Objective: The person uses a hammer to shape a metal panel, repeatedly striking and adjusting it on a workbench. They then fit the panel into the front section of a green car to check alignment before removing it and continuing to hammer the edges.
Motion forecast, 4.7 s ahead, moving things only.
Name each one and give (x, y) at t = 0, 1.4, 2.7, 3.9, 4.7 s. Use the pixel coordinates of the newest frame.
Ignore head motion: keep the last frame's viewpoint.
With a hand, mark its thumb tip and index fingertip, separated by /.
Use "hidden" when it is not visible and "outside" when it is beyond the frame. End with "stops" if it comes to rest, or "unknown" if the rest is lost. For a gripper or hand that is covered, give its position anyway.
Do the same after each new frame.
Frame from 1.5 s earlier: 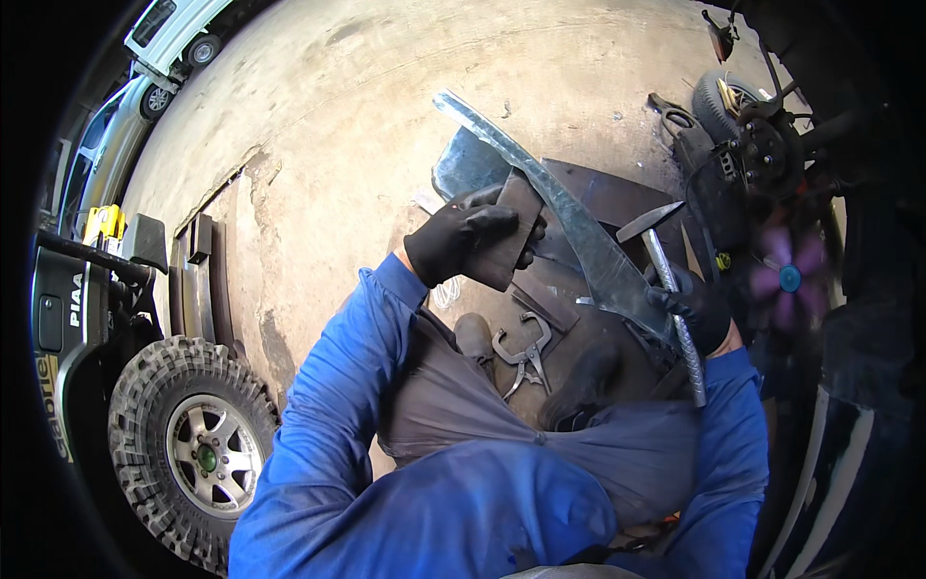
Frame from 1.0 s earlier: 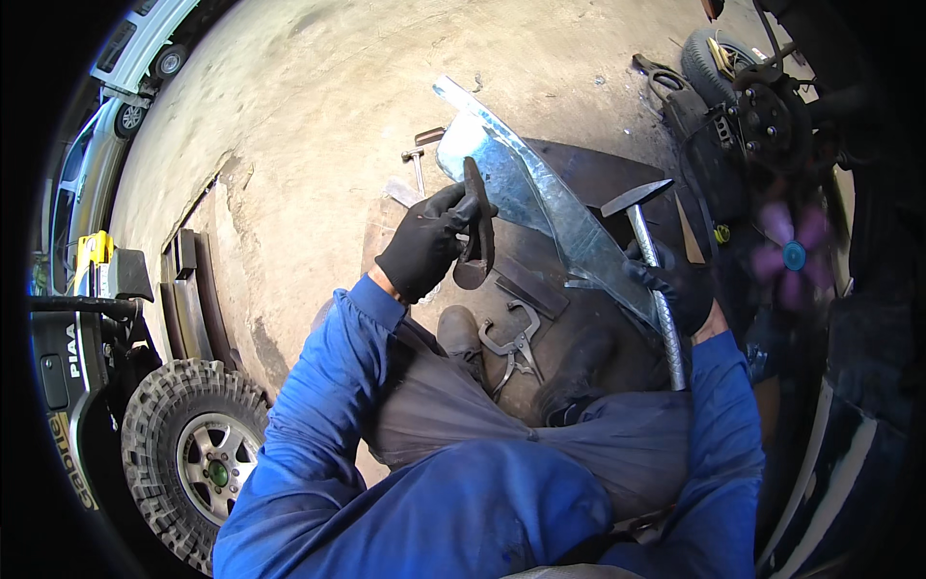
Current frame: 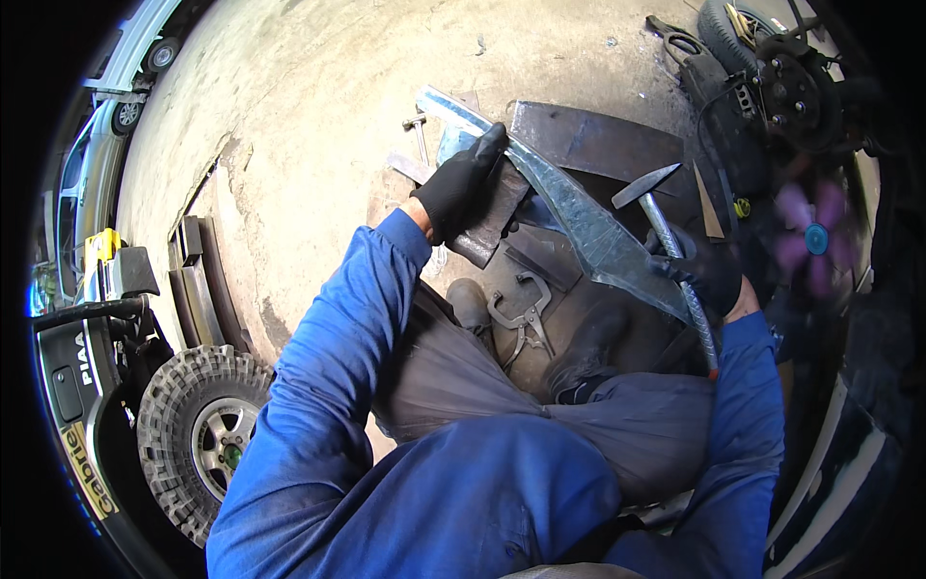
galvanized sheet metal panel: (557, 203) (589, 164) (596, 161) (584, 152) (574, 145)
metal-handled hammer: (666, 236) (607, 149) (619, 126) (595, 153) (587, 150)
rusty steel dolly block: (492, 217) (560, 198) stops
left hand: (505, 153)/(502, 144) (554, 139)/(550, 153) (557, 138)/(560, 146) (557, 144)/(561, 139) (548, 151)/(549, 142)
right hand: (653, 263)/(649, 249) (608, 183)/(615, 142) (607, 190)/(615, 141) (602, 206)/(611, 146) (592, 204)/(596, 149)

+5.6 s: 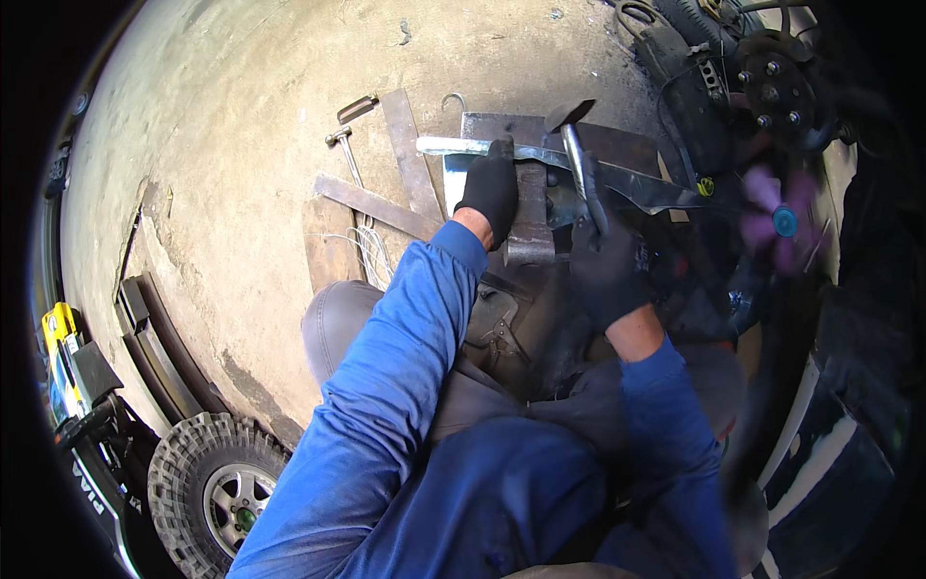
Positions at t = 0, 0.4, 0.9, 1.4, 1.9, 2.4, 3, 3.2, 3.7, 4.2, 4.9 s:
galvanized sheet metal panel: (547, 159) (559, 166) (557, 161) (548, 161) (552, 162) (547, 163) (568, 172) (561, 169) (577, 164) (555, 176) (485, 257)
metal-handled hammer: (579, 162) (598, 174) (589, 169) (581, 163) (589, 165) (577, 168) (638, 182) (632, 244) (615, 302) (514, 369) (514, 369)
rusty steel dolly block: (530, 214) (528, 214) (539, 214) (540, 219) (543, 218) (543, 219) (537, 215) (534, 216) (517, 214) (500, 239) (463, 335)
left hand: (506, 169)/(504, 149) (502, 168)/(504, 147) (520, 137)/(525, 145) (519, 151)/(526, 155) (521, 139)/(536, 153) (514, 139)/(533, 165) (525, 141)/(526, 155) (519, 167)/(510, 142) (483, 150)/(475, 131) (455, 187)/(430, 139) (455, 266)/(469, 256)
right hand: (579, 233)/(587, 164) (595, 225)/(614, 169) (586, 221)/(610, 173) (583, 238)/(589, 174) (594, 237)/(600, 171) (583, 240)/(593, 175) (621, 227)/(637, 191) (613, 284)/(621, 264) (587, 326)/(592, 328) (553, 333)/(575, 299) (603, 290)/(606, 247)

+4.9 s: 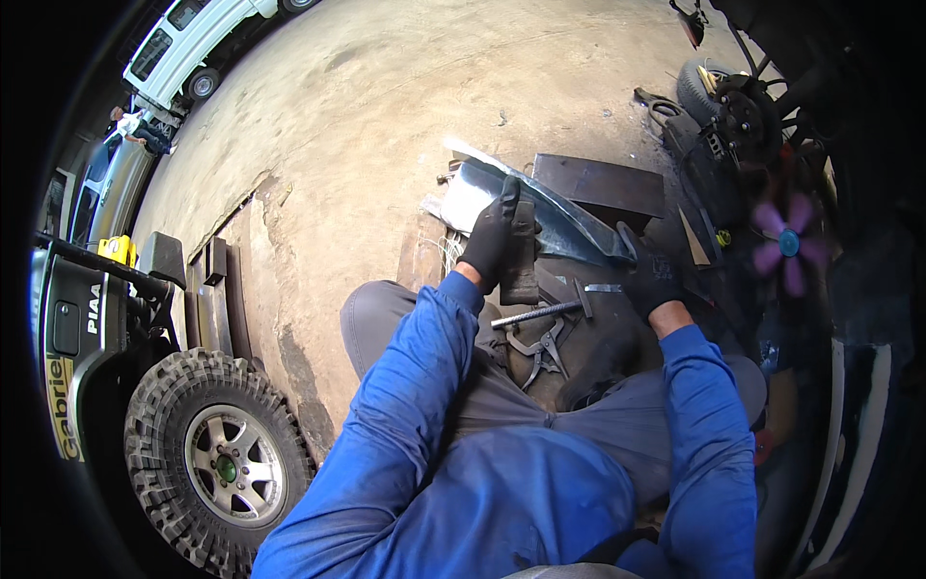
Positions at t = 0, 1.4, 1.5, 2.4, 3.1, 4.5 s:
galvanized sheet metal panel: (541, 211) (499, 224) (498, 226) (503, 231) (518, 230) (520, 223)
metal-handled hammer: (550, 310) (550, 310) (550, 310) (570, 279) (599, 236) (518, 140)
rusty steel dolly block: (519, 263) (564, 333) stops
left hand: (523, 196)/(531, 207) (484, 196)/(486, 202) (483, 198)/(486, 205) (492, 221)/(495, 212) (506, 189)/(504, 191) (510, 181)/(506, 184)
right hand: (624, 261)/(622, 223) (551, 283)/(547, 272) (549, 287)/(547, 276) (533, 307)/(548, 310) (623, 280)/(624, 263) (575, 187)/(569, 167)

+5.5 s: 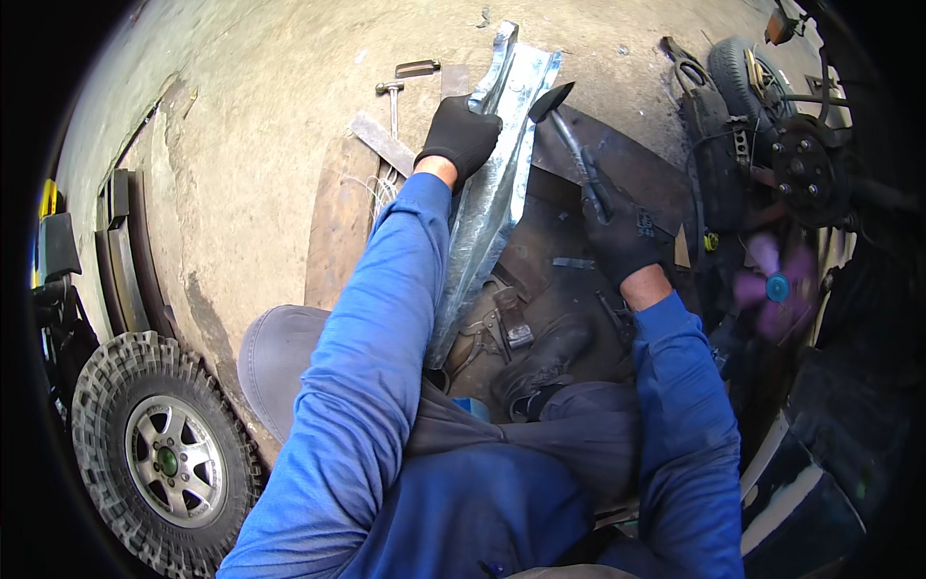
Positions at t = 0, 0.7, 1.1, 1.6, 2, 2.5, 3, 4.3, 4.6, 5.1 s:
galvanized sheet metal panel: (492, 181) (494, 180) (495, 170) (392, 15) hidden hidden (425, 113) (490, 122) stops
metal-handled hammer: (572, 145) (577, 144) (615, 194) (724, 269) (753, 312) (728, 201) (689, 194) (600, 128) (609, 74) (593, 103)
left hand: (495, 119)/(485, 118) (490, 120)/(478, 122) (484, 126)/(477, 131) (304, 12)/outside unknown
right hand: (592, 196)/(592, 163) (590, 194)/(593, 161) (627, 243)/(634, 211) (675, 307)/(683, 291) (692, 333)/(693, 331) (694, 223)/(703, 219) (662, 207)/(666, 208) (614, 180)/(617, 146) (625, 155)/(626, 111) (614, 155)/(608, 111)

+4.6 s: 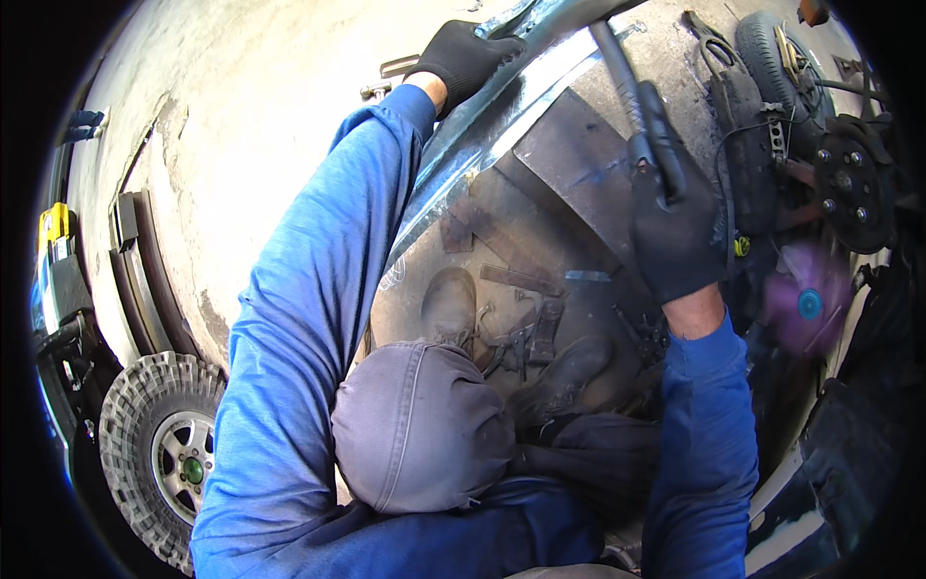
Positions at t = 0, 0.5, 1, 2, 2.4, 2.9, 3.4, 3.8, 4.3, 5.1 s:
galvanized sheet metal panel: (489, 119) (488, 121) (488, 118) (461, 150) (434, 161) (419, 166) (431, 171) (442, 174) stops
metal-handled hammer: (619, 69) (601, 106) (598, 127) (613, 220) (609, 215) (606, 206) (606, 207) (625, 183) (594, 127) (576, 148)
left hand: (522, 47)/(490, 54) (523, 44)/(492, 46) (524, 47)/(503, 53) (458, 106)/(469, 99) (410, 130)/(429, 123) (409, 132)/(423, 143) (425, 132)/(423, 131) (432, 152)/(419, 147) (440, 131)/(423, 127) (441, 133)/(419, 131)
right hand: (642, 175)/(643, 116) (629, 170)/(621, 114) (627, 200)/(625, 137) (620, 284)/(632, 243) (618, 279)/(626, 241) (613, 269)/(628, 220) (614, 270)/(624, 224) (633, 253)/(637, 211) (619, 203)/(619, 159) (605, 212)/(597, 168)

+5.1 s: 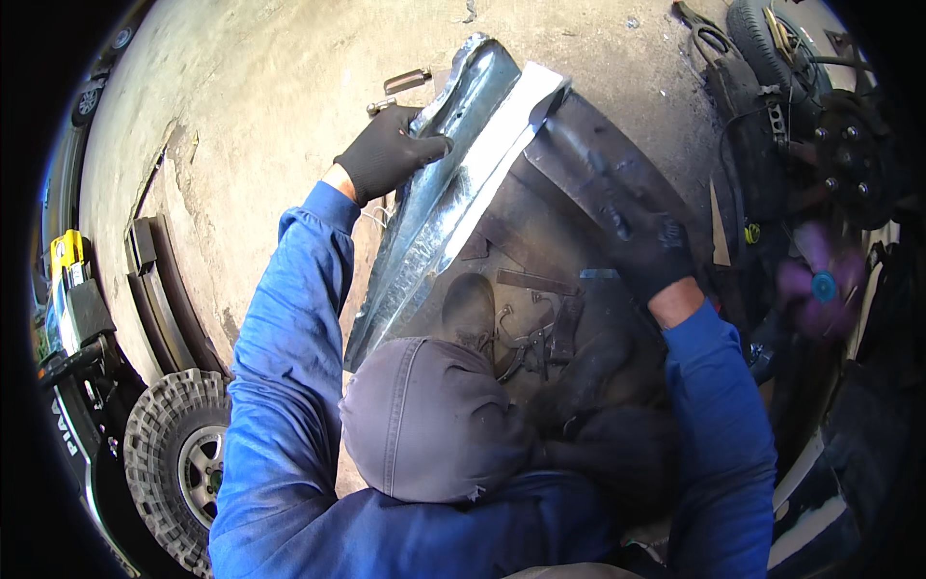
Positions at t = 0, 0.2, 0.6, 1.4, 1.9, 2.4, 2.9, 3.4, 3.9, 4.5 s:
galvanized sheet metal panel: (451, 181) (448, 184) (464, 167) (448, 166) (445, 170) (451, 162) (450, 164) (452, 162) (452, 160) (356, 142)
metal-handled hammer: (576, 151) (577, 127) (576, 150) (621, 121) (604, 105) (617, 103) (643, 89) (607, 121) (613, 161) (654, 217)
left hand: (446, 146)/(426, 145) (447, 142)/(428, 143) (463, 129)/(449, 126) (450, 130)/(429, 122) (443, 123)/(420, 109) (438, 133)/(420, 127) (437, 134)/(423, 127) (441, 119)/(425, 108) (448, 129)/(431, 115) (294, 131)/(323, 122)
right hand: (608, 210)/(598, 168) (608, 207)/(597, 155) (615, 205)/(601, 155) (647, 198)/(643, 146) (637, 170)/(627, 113) (646, 172)/(640, 108) (654, 177)/(660, 116) (631, 192)/(632, 137) (644, 229)/(642, 175) (630, 257)/(684, 182)

